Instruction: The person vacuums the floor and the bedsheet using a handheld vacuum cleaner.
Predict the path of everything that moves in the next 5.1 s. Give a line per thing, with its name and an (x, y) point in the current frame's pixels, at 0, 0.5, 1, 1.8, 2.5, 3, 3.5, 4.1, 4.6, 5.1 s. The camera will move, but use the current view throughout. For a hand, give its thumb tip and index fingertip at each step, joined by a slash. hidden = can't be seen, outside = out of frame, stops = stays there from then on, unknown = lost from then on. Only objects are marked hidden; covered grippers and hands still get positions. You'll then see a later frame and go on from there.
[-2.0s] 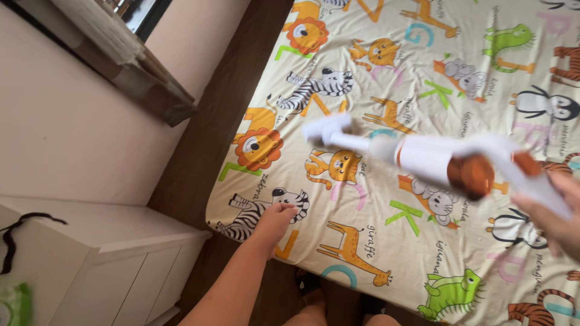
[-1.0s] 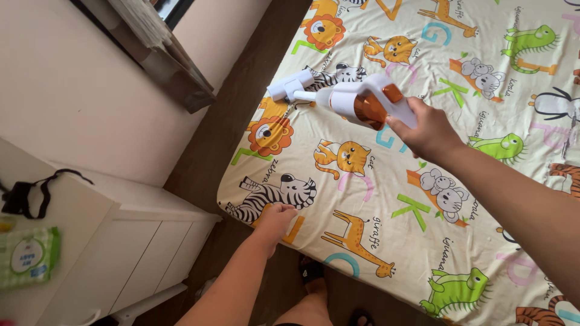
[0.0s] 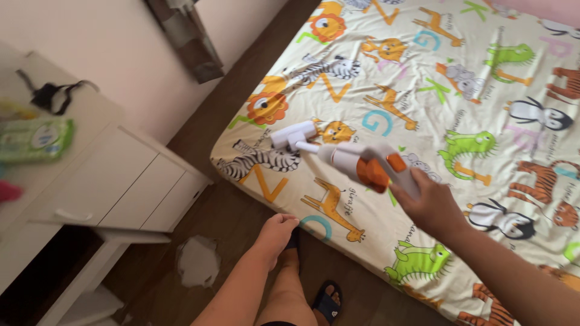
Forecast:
white and orange stick vacuum cleaner: (355, 161) (303, 100) (322, 183) outside outside outside outside outside outside outside
left hand: (296, 220)/(298, 220) (265, 237)/(266, 236) (213, 226)/(218, 225) (272, 325)/(274, 319) outside outside outside outside outside outside
right hand: (392, 188)/(408, 181) (329, 106)/(343, 100) (365, 234)/(381, 233) outside outside outside outside outside outside outside

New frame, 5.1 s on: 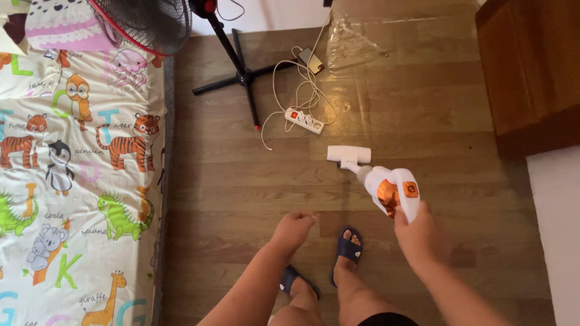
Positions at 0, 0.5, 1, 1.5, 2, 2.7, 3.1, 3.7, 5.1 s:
white and orange stick vacuum cleaner: (382, 184) (395, 125) (412, 71) (437, 24) outside outside outside outside outside
left hand: (313, 218)/(314, 221) (342, 196)/(340, 197) (339, 154)/(337, 157) (345, 79)/(343, 85) (386, 55)/(379, 61) outside/(401, 8) outside outside outside
right hand: (397, 209)/(415, 212) (406, 143)/(421, 143) (422, 87)/(438, 89) (453, 39)/(470, 40) outside outside outside outside outside

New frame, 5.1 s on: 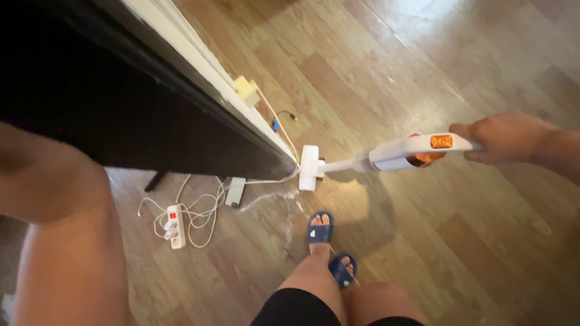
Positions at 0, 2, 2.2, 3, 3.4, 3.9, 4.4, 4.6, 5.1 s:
white and orange stick vacuum cleaner: (395, 155) (389, 115) (401, 160) (324, 249) (308, 246) (280, 250) (340, 262) (325, 261) (284, 249)
right hand: (471, 156)/(457, 139) (431, 98)/(412, 88) (450, 149)/(429, 137) (328, 247)/(331, 240) (310, 239)/(307, 228) (272, 249)/(273, 242) (364, 269)/(366, 259) (343, 271)/(346, 264) (272, 245)/(277, 241)

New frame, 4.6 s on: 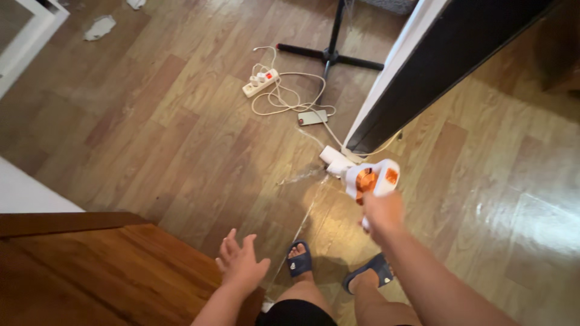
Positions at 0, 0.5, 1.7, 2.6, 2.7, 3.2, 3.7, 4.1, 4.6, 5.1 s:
white and orange stick vacuum cleaner: (362, 178) (350, 145) (461, 231) (492, 179) (492, 172) (511, 158) (515, 155) (522, 178) (554, 131) outside
left hand: (265, 263)/(250, 236) (250, 272)/(236, 246) (314, 269)/(304, 241) (402, 272)/(388, 243) (404, 273)/(389, 244) (392, 276)/(376, 248) (404, 244)/(390, 217) (390, 219)/(379, 193) (413, 185)/(401, 162) (508, 151)/(488, 135)
right hand: (364, 195)/(367, 197) (351, 134)/(354, 136) (496, 280)/(509, 271) (512, 211)/(526, 206) (509, 202)/(524, 196) (532, 187)/(542, 182) (538, 188)/(546, 179) (562, 214)/(569, 207) (575, 164)/outside outside

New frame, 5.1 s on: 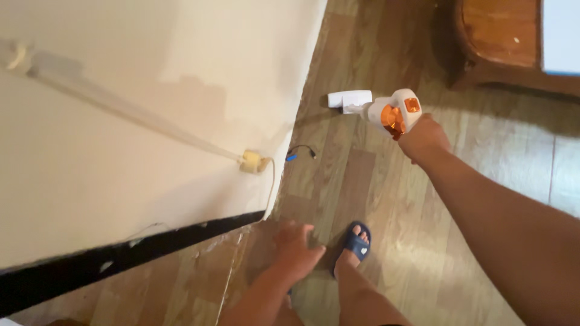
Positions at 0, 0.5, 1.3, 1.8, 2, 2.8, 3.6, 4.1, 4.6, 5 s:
white and orange stick vacuum cleaner: (387, 112) (460, 149) (563, 193) outside outside outside outside outside outside outside
left hand: (323, 249)/(309, 227) (358, 209)/(344, 188) (416, 184)/(415, 162) (505, 163)/(493, 141) (541, 168)/(530, 146) outside outside/(575, 74) outside outside outside
right hand: (397, 137)/(415, 134) (495, 186)/(508, 178) (575, 245)/outside outside outside outside outside outside outside outside

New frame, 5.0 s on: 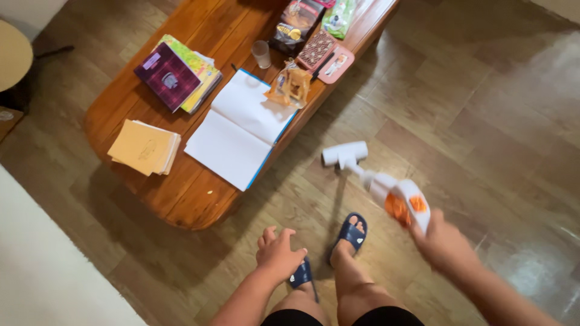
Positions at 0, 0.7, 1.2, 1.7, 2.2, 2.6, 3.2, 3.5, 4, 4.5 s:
white and orange stick vacuum cleaner: (388, 194) (420, 99) (472, 111) (490, 9) (496, 41) (502, 89) outside outside outside outside
left hand: (303, 253)/(291, 233) (344, 213)/(331, 196) (357, 128)/(347, 115) (358, 84)/(351, 74) (352, 87)/(347, 78) (376, 81)/(371, 72) (440, 66)/(431, 58) (509, 54)/(497, 46) (546, 34)/(533, 30) outside
right hand: (409, 221)/(430, 225) (435, 113)/(451, 117) (487, 138)/(505, 148) (495, 23)/(510, 35) (507, 61)/(526, 73) (508, 113)/(524, 134) outside outside outside outside

